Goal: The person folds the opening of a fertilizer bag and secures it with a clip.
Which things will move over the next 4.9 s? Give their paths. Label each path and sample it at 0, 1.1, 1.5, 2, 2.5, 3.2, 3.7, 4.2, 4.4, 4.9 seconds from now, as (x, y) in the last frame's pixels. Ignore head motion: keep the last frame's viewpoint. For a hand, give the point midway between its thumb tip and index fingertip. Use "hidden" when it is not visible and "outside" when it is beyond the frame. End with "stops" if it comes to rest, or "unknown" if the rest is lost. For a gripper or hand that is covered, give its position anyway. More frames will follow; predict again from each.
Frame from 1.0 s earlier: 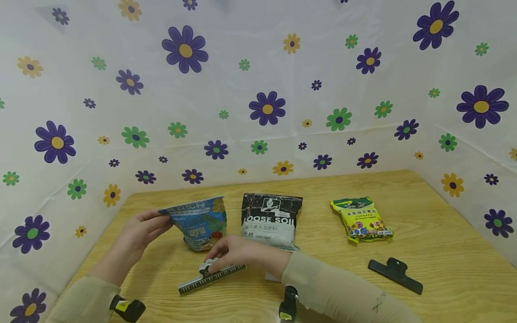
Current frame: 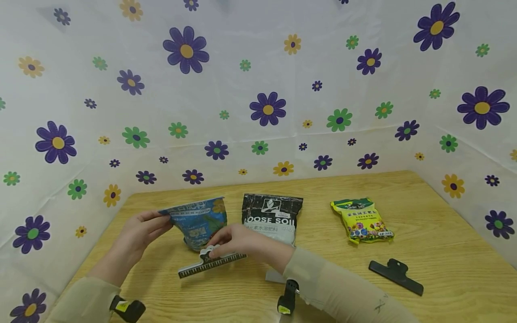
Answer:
blue fertilizer bag: (200, 223) (199, 222) (198, 222) (197, 220) (196, 220) (194, 220) (192, 221) (191, 221) (191, 221) (201, 234)
piano-key patterned clip: (211, 264) (209, 251) (209, 246) (209, 242) (209, 238) (206, 233) (205, 231) (204, 229) (203, 228) (201, 224)
right hand: (204, 246) (202, 234) (203, 229) (203, 224) (203, 221) (201, 217) (200, 214) (200, 213) (199, 212) (198, 207)

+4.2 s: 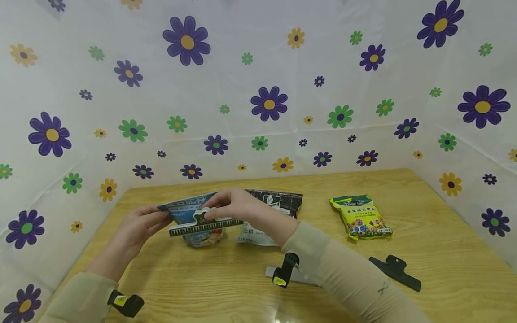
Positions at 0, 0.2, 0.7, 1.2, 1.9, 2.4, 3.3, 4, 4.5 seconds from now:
blue fertilizer bag: (191, 217) (190, 217) (200, 230) (201, 224) stops
piano-key patterned clip: (204, 225) (203, 224) (201, 221) (202, 212) (197, 206) (196, 203) (194, 201) stops
right hand: (200, 209) (199, 208) (198, 204) (200, 197) (194, 192) (194, 190) (193, 188) stops

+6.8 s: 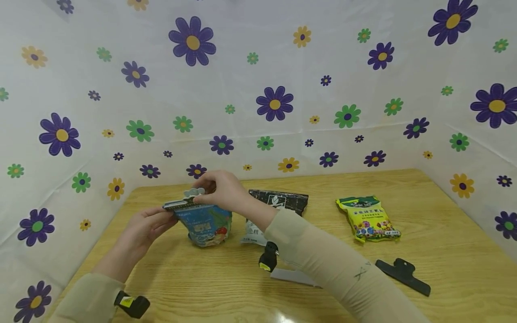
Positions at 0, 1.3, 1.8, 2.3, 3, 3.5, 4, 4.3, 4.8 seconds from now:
right hand: (190, 193) (197, 194) (202, 197) (207, 199) (215, 202) (224, 206) (223, 210) (224, 211) (219, 211)

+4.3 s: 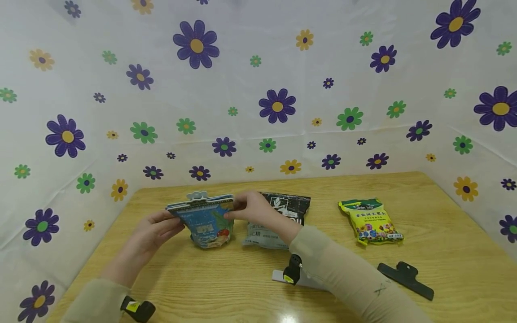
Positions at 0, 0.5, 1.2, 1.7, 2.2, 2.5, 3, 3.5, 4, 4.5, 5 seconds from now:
piano-key patterned clip: (199, 202) (199, 201) (199, 202) (198, 201) (199, 199) (200, 195) (202, 195) (204, 195) (206, 194) stops

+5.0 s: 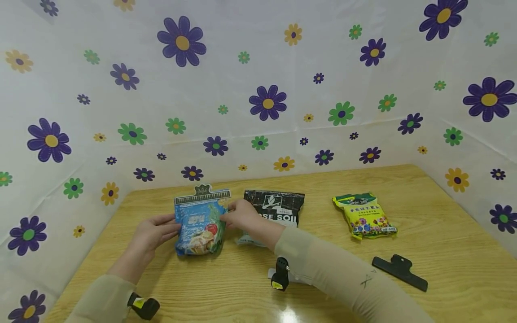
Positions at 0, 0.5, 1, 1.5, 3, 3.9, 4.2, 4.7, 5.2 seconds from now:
piano-key patterned clip: (203, 196) (204, 198) (207, 202) (207, 204) (204, 209) (209, 208) stops
left hand: (176, 216) (177, 217) (178, 218) (178, 218) (173, 221) (172, 219) (170, 214) (179, 208) (189, 204)
right hand: (218, 208) (218, 209) (218, 212) (216, 217) (216, 216) (218, 216) (216, 216) (222, 209) (230, 205)

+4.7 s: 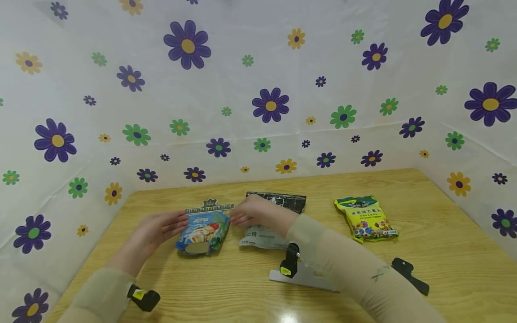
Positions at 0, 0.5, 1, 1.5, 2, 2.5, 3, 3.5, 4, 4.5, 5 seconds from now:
left hand: (181, 209) (191, 205) (202, 201) (209, 200) (217, 197) (222, 199) (230, 201) stops
right hand: (224, 210) (232, 206) (238, 204) (246, 202) (255, 200) (262, 199) (268, 201) (274, 202) (281, 203) (287, 204) (292, 205)

